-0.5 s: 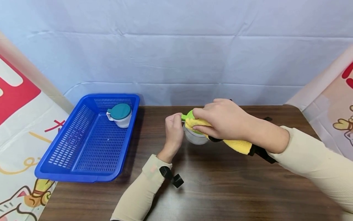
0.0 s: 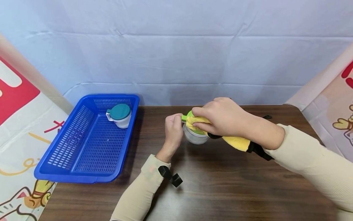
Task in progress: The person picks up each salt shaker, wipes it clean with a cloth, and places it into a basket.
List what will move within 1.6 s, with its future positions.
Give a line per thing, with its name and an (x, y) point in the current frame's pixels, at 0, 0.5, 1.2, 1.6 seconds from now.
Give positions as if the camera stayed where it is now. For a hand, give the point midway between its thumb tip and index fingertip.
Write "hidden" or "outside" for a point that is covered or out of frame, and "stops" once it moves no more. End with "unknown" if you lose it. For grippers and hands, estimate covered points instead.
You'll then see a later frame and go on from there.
yellow cloth with black trim: (223, 136) (223, 128) (229, 120) (231, 117)
right hand: (204, 123) (207, 114) (213, 103) (216, 100)

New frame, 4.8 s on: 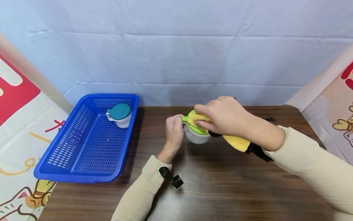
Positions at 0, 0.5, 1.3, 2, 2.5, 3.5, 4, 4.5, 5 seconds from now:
yellow cloth with black trim: (223, 134) (226, 124) (230, 115) (237, 117) (244, 129) (224, 142) (223, 141) (222, 139) (223, 130)
right hand: (205, 120) (210, 108) (217, 96) (224, 99) (225, 113) (204, 126) (205, 125) (205, 122) (208, 113)

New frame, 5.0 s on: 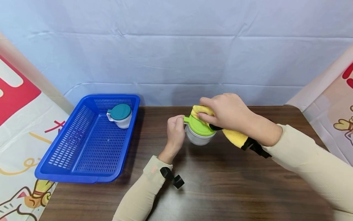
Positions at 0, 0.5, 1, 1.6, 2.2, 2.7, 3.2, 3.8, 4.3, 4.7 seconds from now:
white salt shaker with lime green lid: (200, 128) (201, 128) (200, 127) (196, 126) (192, 126) (192, 126) (194, 126) (199, 121) (202, 111) (199, 108)
yellow cloth with black trim: (223, 130) (226, 124) (229, 119) (241, 126) (255, 141) (266, 151) (269, 152) stops
left hand: (186, 123) (186, 123) (185, 121) (181, 121) (178, 121) (178, 121) (179, 121) (183, 115) (183, 106) (181, 101)
right hand: (209, 113) (212, 107) (219, 100) (231, 107) (244, 127) (249, 140) stops

